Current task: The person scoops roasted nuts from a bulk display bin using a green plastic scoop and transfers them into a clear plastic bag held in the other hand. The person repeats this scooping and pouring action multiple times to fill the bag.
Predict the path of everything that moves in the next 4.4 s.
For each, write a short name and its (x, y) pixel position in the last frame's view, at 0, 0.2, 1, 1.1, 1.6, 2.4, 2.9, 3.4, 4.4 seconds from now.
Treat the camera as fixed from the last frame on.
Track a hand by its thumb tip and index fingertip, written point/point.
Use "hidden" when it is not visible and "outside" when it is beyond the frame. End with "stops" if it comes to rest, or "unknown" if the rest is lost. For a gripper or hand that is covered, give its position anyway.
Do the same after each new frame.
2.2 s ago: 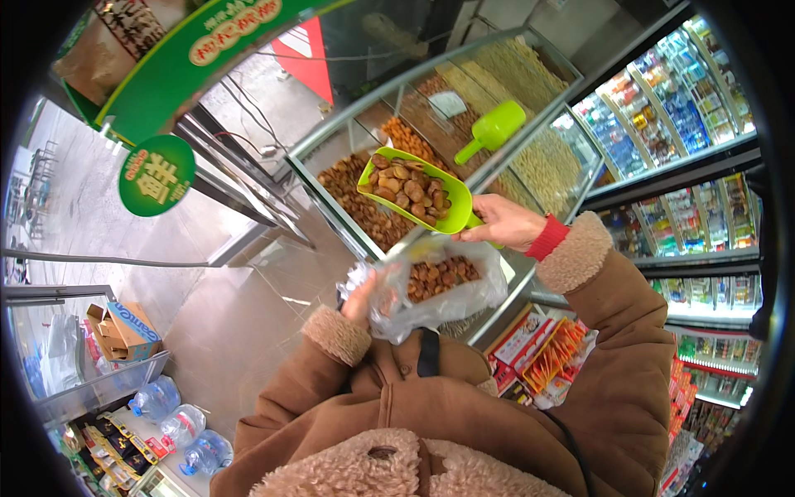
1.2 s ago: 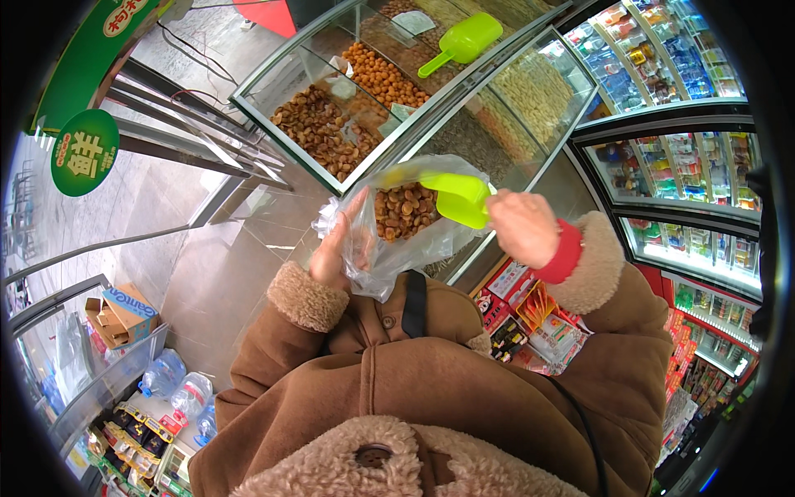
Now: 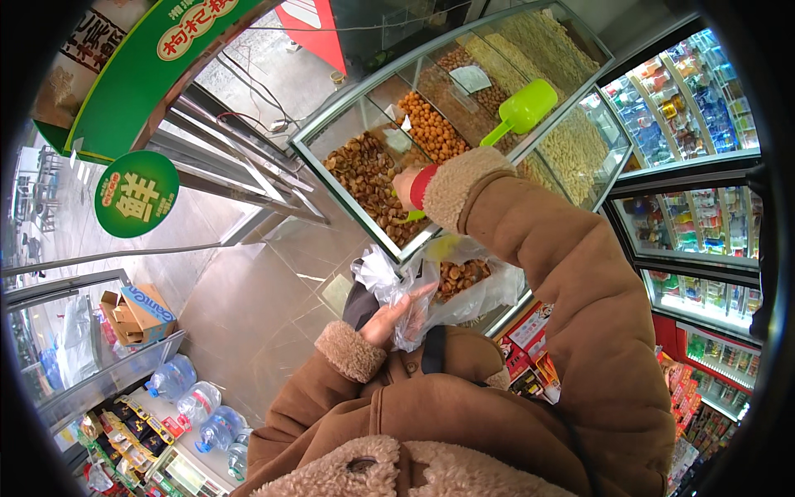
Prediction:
green plastic scoop: (414, 214) (396, 219) (376, 176) (378, 178) (377, 175) (376, 163) (374, 145) (455, 187) (494, 273)
clear plastic bag of nuts: (457, 286) (451, 283) (440, 286) (444, 285) (445, 286) (451, 285) (453, 284) (456, 287) (461, 289)
left hand: (409, 295)/(431, 286) (401, 289)/(427, 284) (391, 283)/(421, 281) (391, 283)/(422, 282) (390, 283)/(421, 281) (393, 279)/(420, 275) (394, 272)/(422, 266) (395, 272)/(414, 256) (406, 273)/(423, 252)
right hand: (412, 205)/(413, 194) (407, 214)/(406, 202) (401, 201)/(405, 196) (387, 205)/(391, 203) (386, 199)/(383, 197) (399, 196)/(392, 187) (407, 185)/(396, 173) (493, 239)/(479, 222) (525, 293)/(526, 289)

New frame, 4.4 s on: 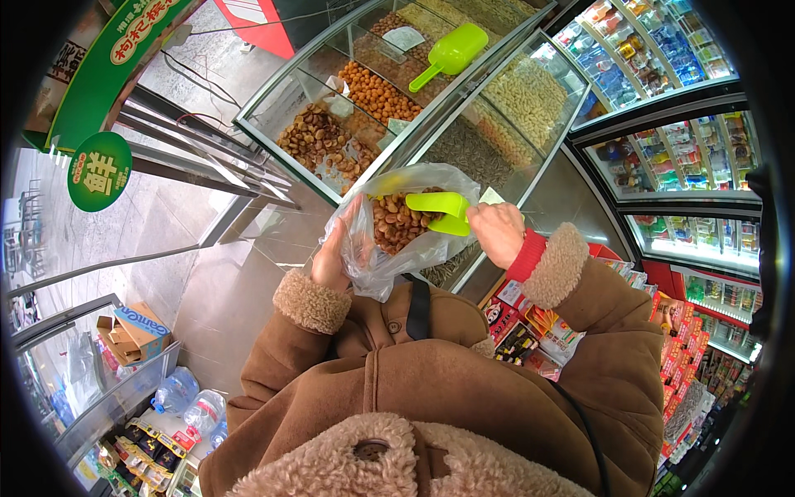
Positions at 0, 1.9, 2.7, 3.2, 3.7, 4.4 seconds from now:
green plastic scoop: (443, 211) (317, 141) (321, 141) (323, 133) (319, 119) (314, 110)
left hand: (337, 214)/(361, 198) (354, 239)/(377, 230) (360, 242)/(382, 240) (348, 235)/(375, 228) (348, 230)/(376, 223) (350, 225)/(374, 217)
right hand: (481, 227)/(482, 224) (347, 146)/(349, 142) (338, 175)/(342, 163) (340, 151)/(338, 152) (352, 148)/(341, 138) (347, 136)/(337, 133)

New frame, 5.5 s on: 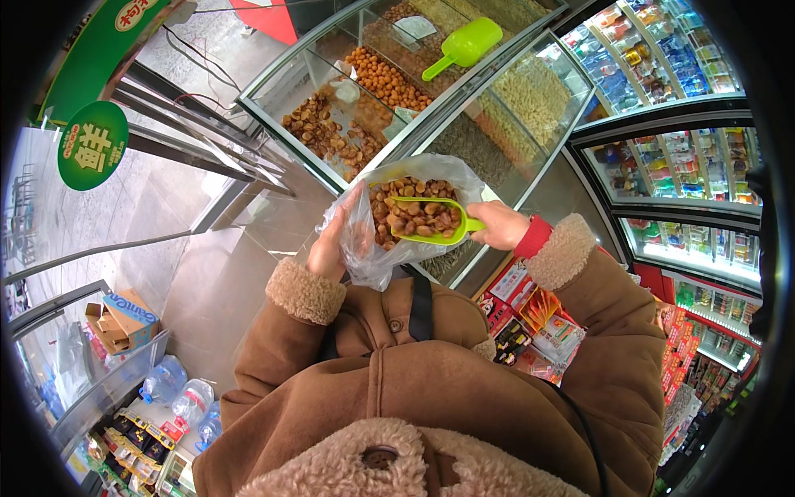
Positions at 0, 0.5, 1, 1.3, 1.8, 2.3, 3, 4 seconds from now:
green plastic scoop: (432, 220) (464, 195) (448, 183) (451, 188) (443, 203) (479, 197) (375, 155) (341, 146)
left hand: (338, 204)/(362, 189) (344, 210)/(365, 196) (353, 213)/(376, 199) (348, 213)/(369, 201) (349, 219)/(368, 206) (379, 221)/(403, 210) (364, 237)/(396, 235) (356, 235)/(390, 237)
right hand: (471, 237)/(470, 223) (498, 222)/(506, 214) (487, 207)/(487, 196) (492, 218)/(492, 206) (486, 231)/(490, 222) (542, 210)/(534, 197) (361, 139)/(362, 134) (343, 129)/(352, 126)

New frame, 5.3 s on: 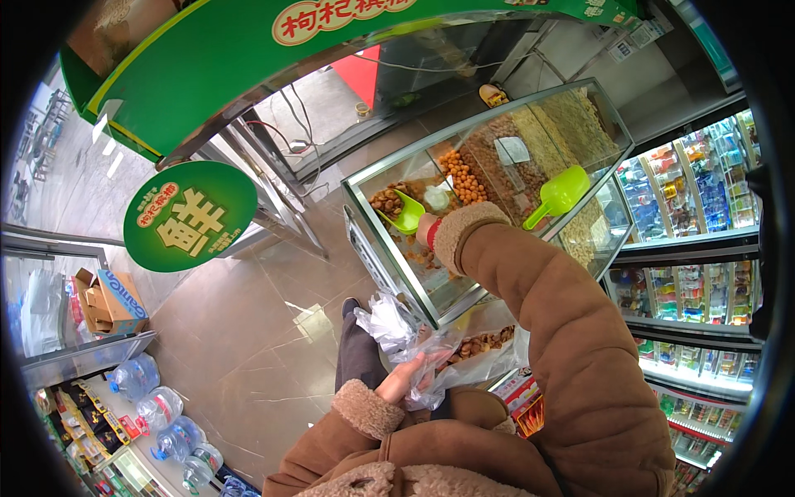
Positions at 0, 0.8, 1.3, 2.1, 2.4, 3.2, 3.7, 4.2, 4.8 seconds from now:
green plastic scoop: (401, 211) (396, 216) (406, 210) (439, 203) (474, 233) (483, 358) (469, 357) (468, 366) (469, 367)
left hand: (423, 351)/(447, 353) (420, 350)/(444, 352) (419, 342)/(442, 341) (423, 337)/(441, 327) (419, 335)/(437, 326) (425, 347)/(432, 320) stops
right hand: (418, 238)/(421, 235) (406, 253)/(405, 247) (427, 253)/(414, 237) (467, 255)/(455, 235) (506, 287)/(495, 266) (522, 375)/(514, 360) (510, 371)/(500, 368) stops

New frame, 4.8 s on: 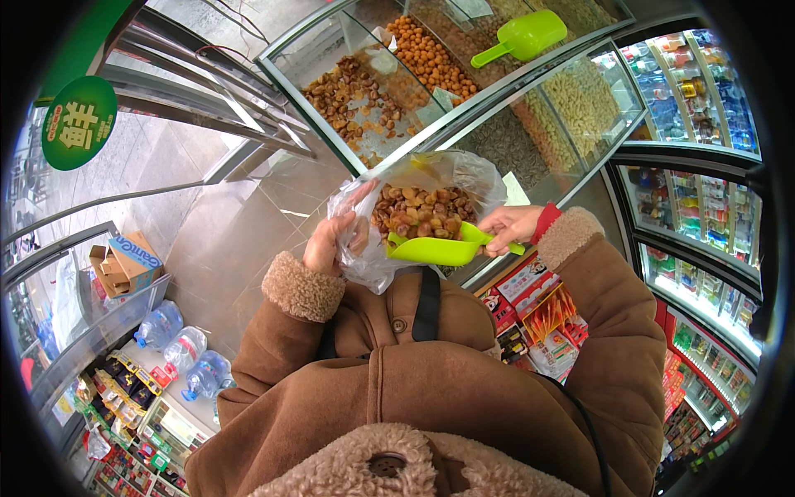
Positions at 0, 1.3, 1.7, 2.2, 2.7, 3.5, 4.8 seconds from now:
green plastic scoop: (436, 245) (439, 231) (439, 223) (439, 225) (447, 217) (385, 98) (398, 137)
right hand: (492, 252)/(481, 253) (496, 248)/(490, 237) (495, 247)/(490, 232) (498, 247)/(491, 231) (513, 241)/(504, 224) (425, 108)/(433, 102) (390, 124)/(395, 118)

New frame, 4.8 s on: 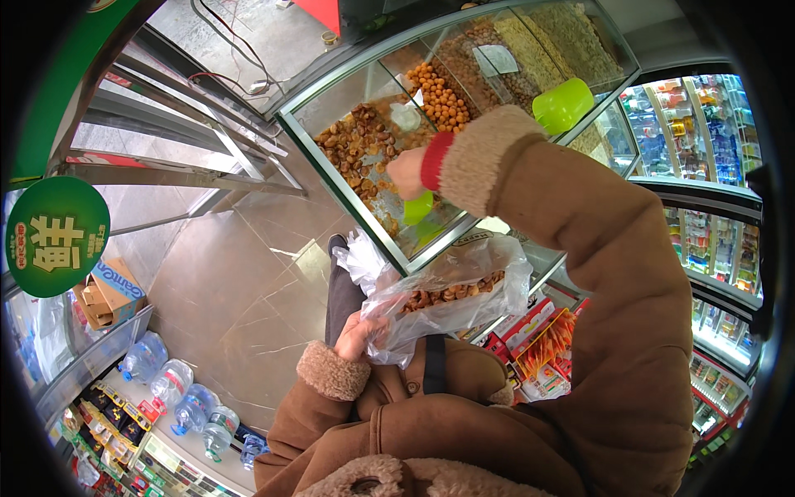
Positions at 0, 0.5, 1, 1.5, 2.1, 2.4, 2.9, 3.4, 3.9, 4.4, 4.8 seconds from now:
green plastic scoop: (419, 206) (371, 168) (422, 195) (419, 197) (389, 212) (398, 212) (392, 213) (380, 186) (399, 166) (385, 141) (381, 141)
clear plastic bag of nuts: (448, 296) (445, 296) (446, 298) (445, 299) (447, 297) (450, 294) (448, 294) (447, 296) (454, 286) (455, 272) (448, 294)
left hand: (383, 324)/(399, 297) (380, 324)/(396, 299) (383, 324)/(398, 299) (380, 328)/(398, 304) (382, 327)/(397, 304) (384, 325)/(397, 302) (381, 322)/(395, 301) (381, 323)/(395, 301) (397, 296)/(405, 297) (400, 288)/(407, 285) (391, 309)/(408, 295)
right hand: (413, 193)/(415, 185) (387, 155)/(396, 165) (420, 183)/(423, 176) (415, 171)/(416, 162) (390, 198)/(403, 198) (399, 200)/(406, 195) (395, 207)/(413, 208) (408, 204)/(415, 213) (412, 194)/(409, 187) (390, 169)/(394, 165) (388, 181)/(389, 173)

